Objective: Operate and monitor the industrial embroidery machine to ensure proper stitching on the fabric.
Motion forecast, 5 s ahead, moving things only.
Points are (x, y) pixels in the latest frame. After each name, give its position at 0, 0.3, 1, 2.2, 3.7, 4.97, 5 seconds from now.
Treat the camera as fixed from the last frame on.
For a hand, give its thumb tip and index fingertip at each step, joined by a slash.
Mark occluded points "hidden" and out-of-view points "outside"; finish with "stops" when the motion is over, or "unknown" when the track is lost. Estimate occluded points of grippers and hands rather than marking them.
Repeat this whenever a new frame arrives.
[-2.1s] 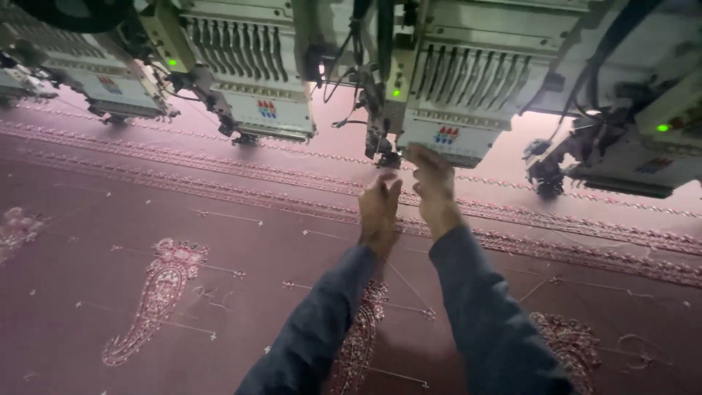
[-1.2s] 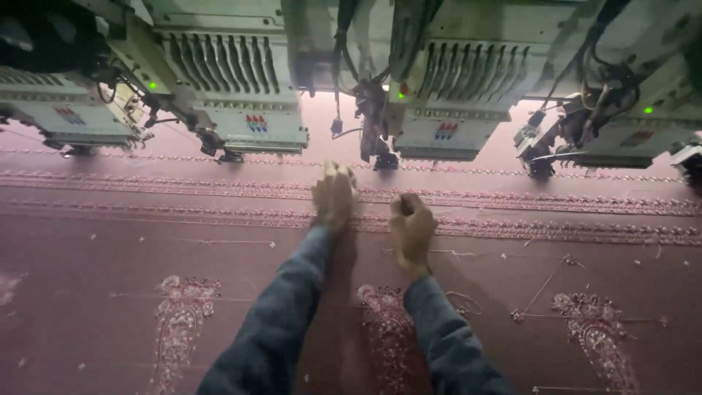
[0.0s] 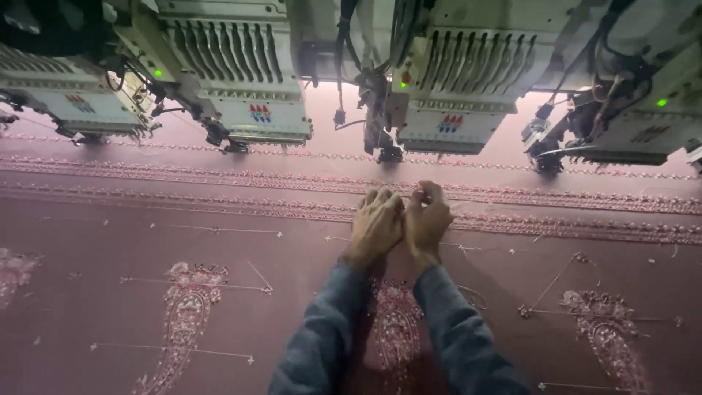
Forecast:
thin pale thread strand: (410, 196) (408, 204) (399, 194) (434, 192) (451, 197) (422, 210) (423, 208)
left hand: (404, 213)/(399, 211) (408, 234)/(404, 215) (366, 200)/(375, 196) (422, 153)/(416, 152) (439, 208)/(448, 201) (436, 234)/(430, 250) (435, 233)/(428, 249)
right hand: (418, 190)/(420, 183) (409, 175)/(405, 178) (438, 172)/(432, 170) (449, 189)/(443, 190) (456, 197)/(451, 196) (424, 143)/(431, 146) (426, 144)/(430, 144)

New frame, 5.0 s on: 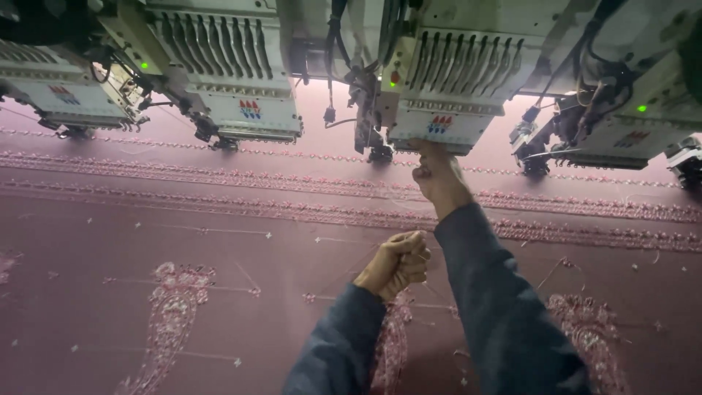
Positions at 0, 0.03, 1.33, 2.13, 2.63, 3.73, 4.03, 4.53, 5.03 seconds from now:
thin pale thread strand: (408, 208) (410, 207) hidden (597, 194) (602, 197) hidden hidden outside hidden
left hand: (421, 232)/(415, 249) (419, 231)/(413, 248) (567, 239)/(550, 241) (603, 199)/(595, 201) (608, 202)/(602, 208) (648, 346)/(647, 354) outside outside unknown
right hand: (412, 142)/(419, 145) (413, 143)/(418, 143) (646, 254)/(643, 249) (606, 182)/(607, 181) (615, 184)/(610, 187) (701, 335)/(687, 320) outside outside unknown

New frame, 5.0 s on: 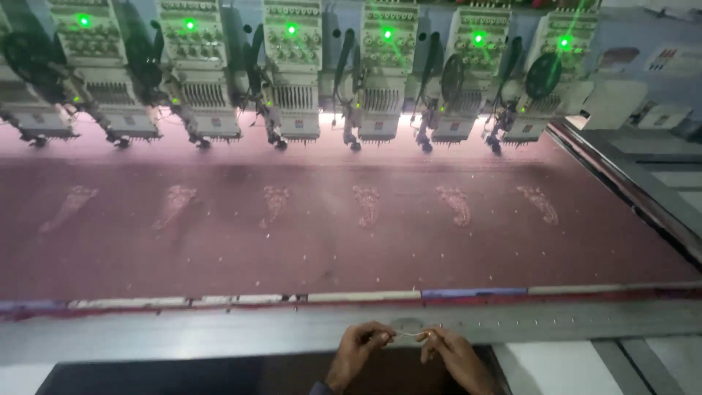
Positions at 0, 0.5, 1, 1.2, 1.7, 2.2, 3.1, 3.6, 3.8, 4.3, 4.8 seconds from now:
thin pale thread strand: (408, 335) outside hidden hidden hidden hidden hidden hidden hidden hidden hidden
left hand: (389, 333)/(394, 336) (350, 394)/(358, 387) (326, 329)/(329, 319) (320, 292)/(322, 281) (322, 289)/(322, 279) (316, 286)/(323, 281) outside outside outside outside/(361, 391) (364, 337)/(366, 335)
right hand: (431, 333)/(418, 342) outside/(432, 374) (373, 343)/(367, 328) (345, 300)/(343, 288) (327, 283)/(326, 283) (341, 283)/(339, 286) outside outside outside (381, 386)/(372, 383) (382, 329)/(379, 323)

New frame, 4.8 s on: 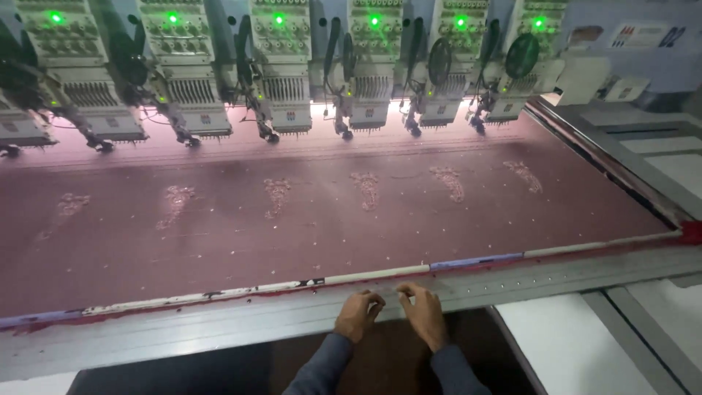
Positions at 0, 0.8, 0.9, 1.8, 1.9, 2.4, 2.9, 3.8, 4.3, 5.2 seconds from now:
left hand: (383, 306)/(384, 304) (412, 257)/(413, 259) (413, 258)/(412, 260) (398, 251)/(402, 253) (395, 250)/(399, 250) (408, 252)/(408, 252) (380, 267)/(382, 271) (322, 370)/(321, 366) (316, 300)/(319, 296) (369, 212)/(369, 211)
right hand: (401, 296)/(397, 290) (444, 249)/(437, 248) (437, 248)/(431, 247) (413, 249)/(406, 249) (413, 253)/(400, 246) (419, 244)/(417, 246) (397, 256)/(397, 261) (364, 338)/(354, 335) (336, 287)/(330, 286) (395, 209)/(391, 208)

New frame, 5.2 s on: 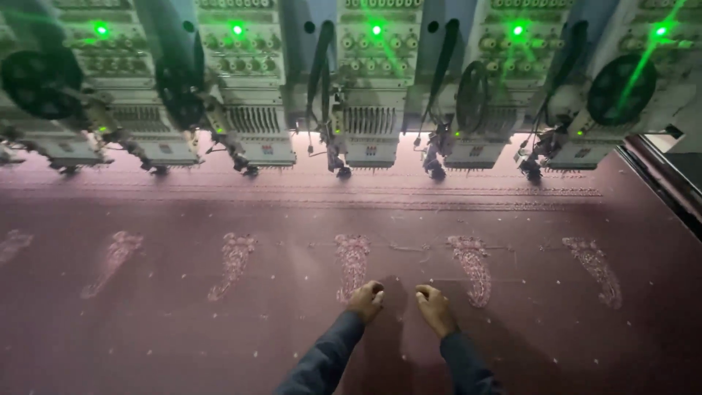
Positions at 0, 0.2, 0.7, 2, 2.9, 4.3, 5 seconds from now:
thin pale thread strand: (406, 248) (406, 248) (400, 258) (399, 252) (384, 247) (355, 247) (368, 238)
left hand: (382, 293)/(383, 288) (398, 277)/(398, 268) (407, 265)/(406, 263) (386, 268)/(390, 255) (381, 244)/(388, 248) (339, 261)/(346, 254) (356, 245)/(355, 238)
right hand: (418, 295)/(414, 288) (407, 269)/(404, 262) (402, 259)/(402, 261) (409, 256)/(411, 255) (388, 262)/(380, 259) (372, 261)/(360, 249) (382, 242)/(390, 238)

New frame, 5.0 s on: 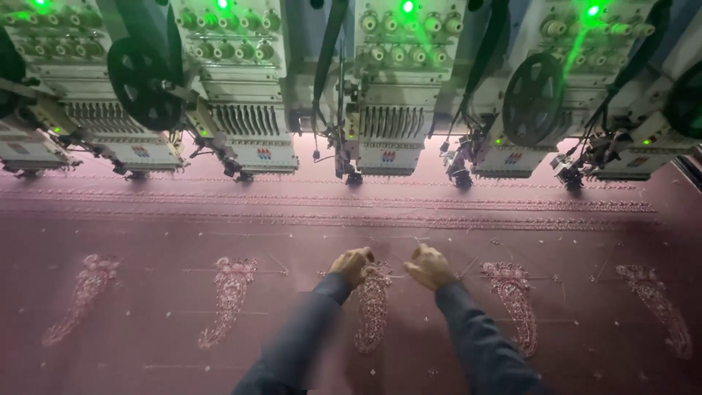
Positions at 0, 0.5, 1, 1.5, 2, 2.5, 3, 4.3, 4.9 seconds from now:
thin pale thread strand: (391, 263) (401, 248) (400, 260) (422, 257) (408, 247) (419, 244) (410, 237) (419, 254) hidden
left hand: (376, 269)/(374, 260) (395, 258)/(393, 255) (391, 279)/(395, 270) (397, 256)/(401, 256) (401, 241)/(403, 241) (412, 259)/(410, 258) (407, 245)/(404, 238) (411, 265)/(413, 264) (365, 250)/(353, 236)
right hand: (407, 267)/(415, 261) (399, 264)/(401, 256) (394, 266)/(397, 268) (447, 262)/(441, 257) (409, 252)/(413, 258) (423, 232)/(428, 244) (406, 227)/(428, 233) (424, 256)/(417, 254) (381, 245)/(390, 240)

